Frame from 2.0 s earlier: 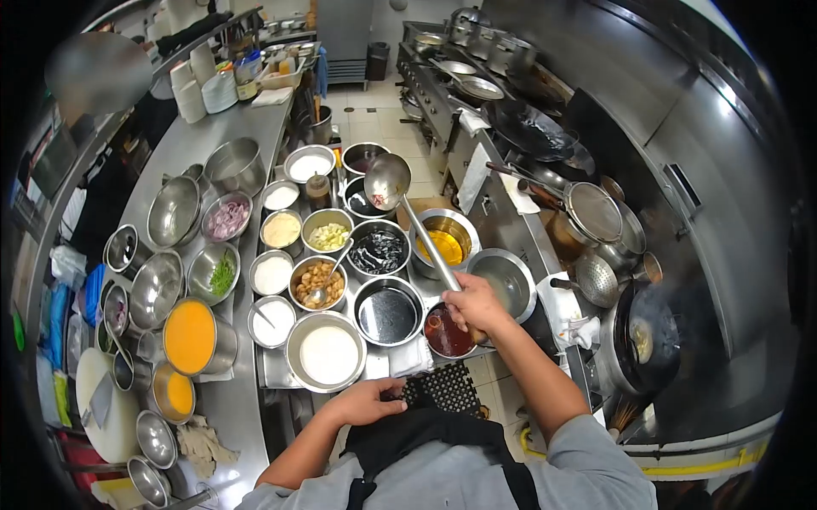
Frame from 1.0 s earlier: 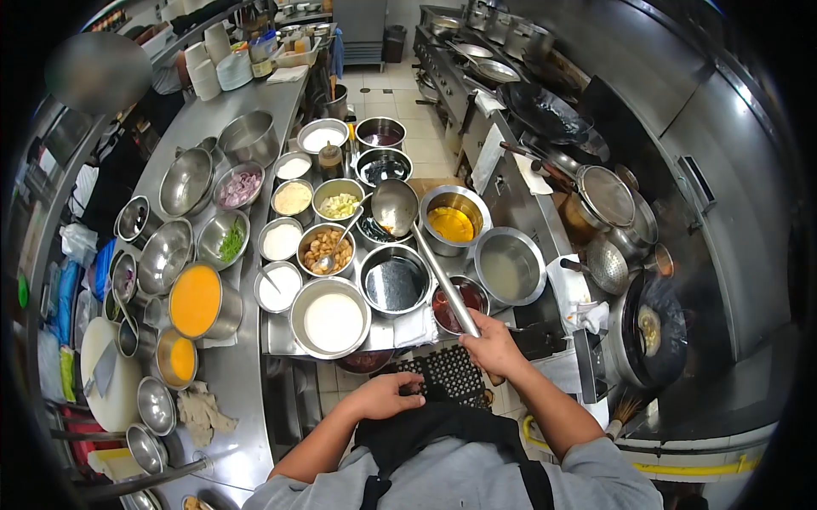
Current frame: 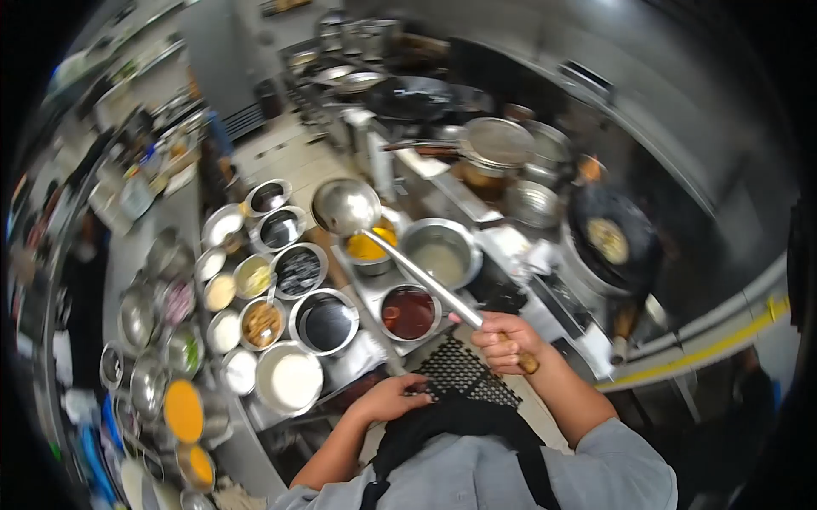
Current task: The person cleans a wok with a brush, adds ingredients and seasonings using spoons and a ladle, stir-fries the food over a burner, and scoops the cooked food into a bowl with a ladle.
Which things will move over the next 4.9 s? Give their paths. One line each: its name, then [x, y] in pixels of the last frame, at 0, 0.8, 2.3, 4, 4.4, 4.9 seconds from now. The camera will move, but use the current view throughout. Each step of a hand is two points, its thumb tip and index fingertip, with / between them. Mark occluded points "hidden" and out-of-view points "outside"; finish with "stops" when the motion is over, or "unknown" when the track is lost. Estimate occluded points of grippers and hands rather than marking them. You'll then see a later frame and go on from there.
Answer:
long steel ladle: [377, 238] [633, 233] [360, 340] [616, 238] [371, 202] [292, 219]
small metal spoon: [234, 372] [234, 372] [234, 372] hidden hidden [223, 359]
left hand: [428, 400]/[426, 381] [399, 434]/[397, 434] [381, 478]/[383, 466] [262, 424]/[258, 426] [224, 370]/[222, 370] [216, 372]/[211, 366]
right hand: [486, 325]/[457, 317] [629, 301]/[631, 290] [459, 397]/[439, 371] [608, 292]/[610, 290] [449, 284]/[445, 271] [358, 294]/[360, 272]

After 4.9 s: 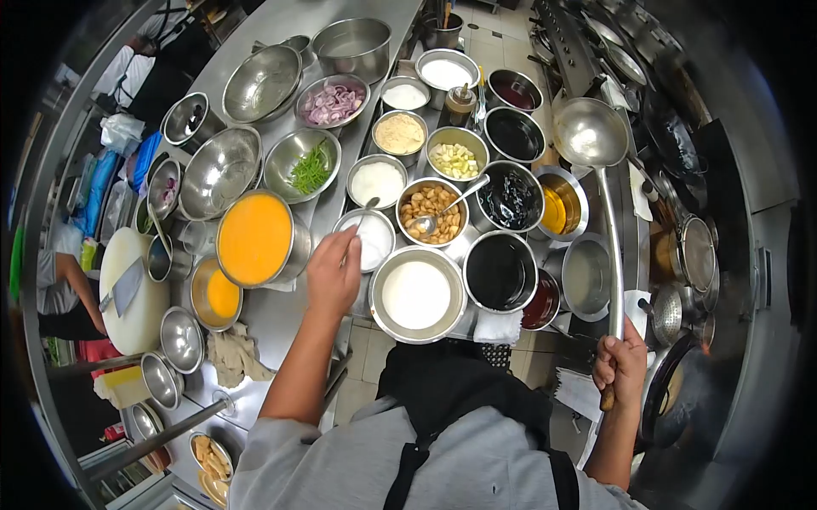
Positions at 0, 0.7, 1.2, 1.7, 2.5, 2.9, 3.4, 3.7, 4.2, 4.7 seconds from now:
long steel ladle: [605, 189] [548, 168] [511, 173] [503, 173] [504, 173] [495, 171] [524, 169] [519, 166] [507, 168] [751, 292]
small metal spoon: [361, 219] [375, 186] [376, 176] [409, 137] [402, 135] [406, 96] [419, 102] [409, 100] [432, 98] [365, 235]
left hand: [357, 244]/[355, 231] [351, 194]/[358, 195] [347, 186]/[356, 186] [397, 149]/[396, 148] [375, 137]/[383, 140] [394, 101]/[392, 103] [411, 101]/[406, 100] [389, 97]/[394, 102] [391, 98]/[398, 101] [343, 205]/[315, 186]
right hand: [610, 337]/[613, 306] [577, 332]/[579, 295] [556, 338]/[554, 300] [544, 327]/[543, 288] [542, 320]/[539, 285] [540, 320]/[537, 284] [555, 319]/[554, 282] [555, 317]/[552, 280] [547, 314]/[538, 282] [705, 419]/[707, 395]

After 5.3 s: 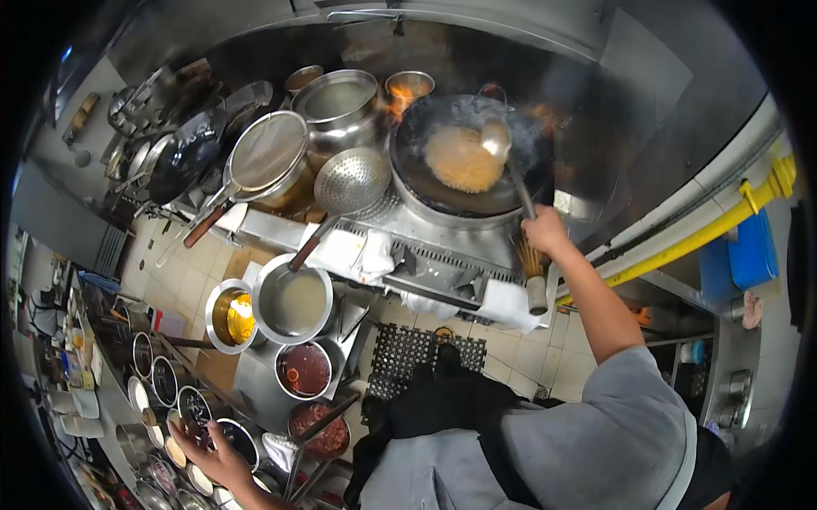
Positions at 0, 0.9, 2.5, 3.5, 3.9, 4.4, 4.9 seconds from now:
long steel ladle: [511, 166] [487, 136] [503, 155] [494, 156] [480, 183] [496, 167] [524, 145]
dark sauce squeeze bottle: [152, 416] [152, 416] [152, 416] [152, 416] [156, 417] [157, 320] [443, 149]
left hand: [206, 424]/[170, 419] [434, 207]/[433, 184] [483, 224]/[471, 201] [164, 429]/[158, 440] [161, 406]/[156, 418] [156, 312]/[146, 298] [447, 171]/[433, 141]
right hand: [522, 221]/[527, 218] [503, 209]/[505, 200] [537, 230]/[537, 212] [504, 209]/[509, 210] [487, 253]/[492, 262] [516, 260]/[518, 249] [570, 262]/[561, 241]

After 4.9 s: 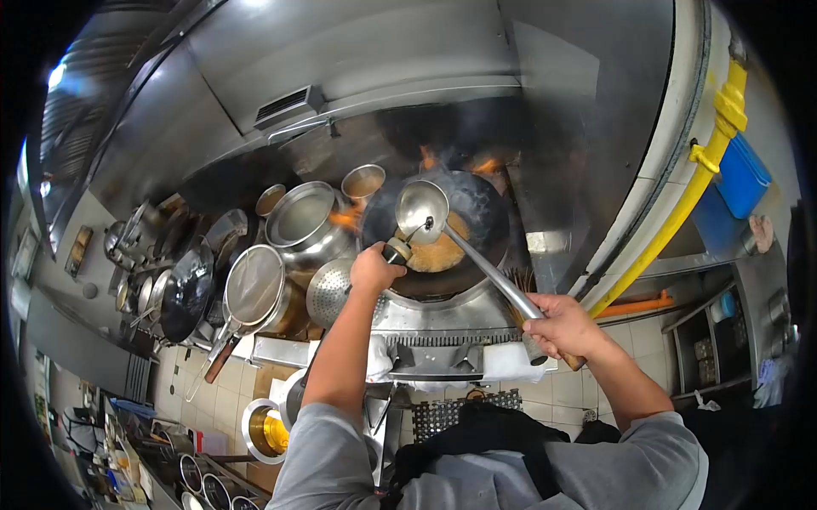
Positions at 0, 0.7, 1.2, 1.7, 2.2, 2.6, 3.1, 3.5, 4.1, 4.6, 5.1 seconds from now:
long steel ladle: [451, 235] [447, 246] [436, 239] [422, 272] [369, 302] [276, 497] outside outside outside outside outside
dark sauce squeeze bottle: [394, 252] [327, 295] [189, 494] outside outside outside stops
left hand: [403, 273]/[384, 247] [339, 288]/[324, 272] [182, 484]/[171, 477] outside outside outside outside outside outside outside outside
right hand: [527, 328]/[516, 309] [485, 295]/[487, 296] [481, 306]/[480, 288] [470, 340]/[472, 323] [429, 402]/[429, 391] outside/[365, 508] outside outside outside outside outside

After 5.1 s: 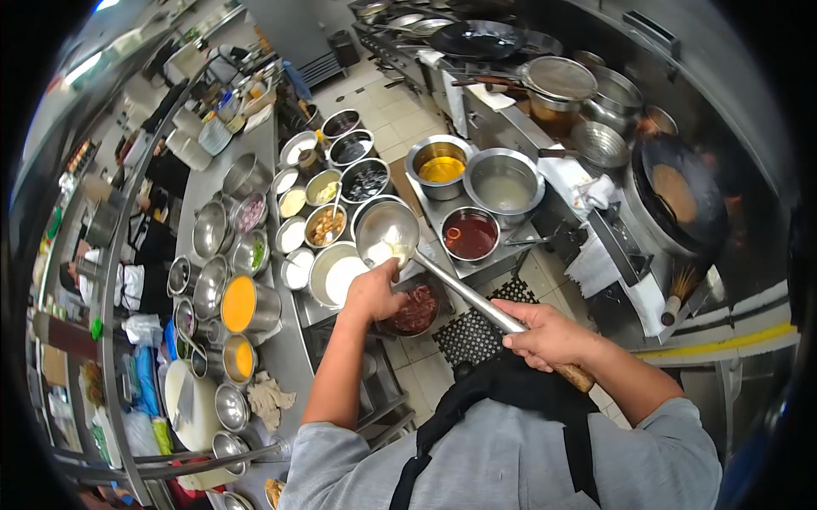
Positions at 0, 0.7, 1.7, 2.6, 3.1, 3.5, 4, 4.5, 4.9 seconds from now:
long steel ladle: [424, 261] [625, 224] [694, 193] [695, 191] [699, 210] [698, 236] [681, 236] [677, 246] [674, 256]
black wok: [679, 193] [679, 193] [679, 193] [681, 189] [670, 200] [662, 219] stops
left hand: [400, 295]/[396, 272] [559, 232]/[559, 217] [639, 192]/[647, 185] [676, 212]/[675, 206] [668, 237]/[657, 233] [645, 251]/[634, 245] [554, 331]/[546, 308] [349, 493]/[353, 488] [298, 509]/[301, 504]
right hand: [508, 344]/[494, 305] [663, 320]/[652, 288] [686, 224]/[694, 223] [684, 219]/[697, 213] [696, 262]/[705, 253] [695, 289]/[705, 267] [685, 307]/[688, 275] [519, 345]/[506, 303] [457, 411]/[433, 373]

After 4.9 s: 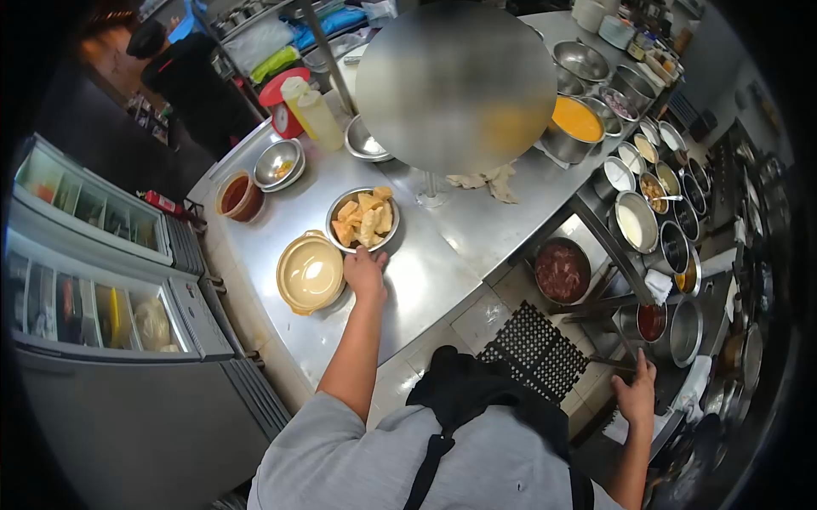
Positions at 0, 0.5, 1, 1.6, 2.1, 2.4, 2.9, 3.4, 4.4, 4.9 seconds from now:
long steel ladle: [681, 482] [678, 482] [678, 507] [694, 505] [703, 486] [740, 442] [739, 321] [702, 292] [725, 468] [695, 506]
shallow steel bowl: [363, 221] [619, 287] [719, 447] [729, 455] [705, 273] [402, 132] [477, 130] [477, 130] hidden hidden
fried tofu pieces: [363, 218] [601, 277] [701, 446] [675, 466] stops
white cloth: [690, 409] [690, 409] [690, 409] [690, 409] [690, 409] [690, 409] [690, 409] [690, 409] [693, 411] [698, 385]
left hand: [360, 245]/[368, 246] [596, 287]/[597, 290] [719, 436]/[716, 434] [726, 446]/[725, 441] [675, 249]/[672, 251] [442, 143]/[421, 139] [548, 114]/[531, 108] [677, 186]/[671, 163] [698, 414]/[702, 404] [720, 387]/[708, 400]
right hand: [618, 383]/[645, 349] [647, 494]/[652, 504] outside outside [681, 495]/[672, 498] [714, 453]/[710, 448] [720, 366]/[719, 360] [690, 315]/[688, 314] [704, 480]/[701, 480] outside

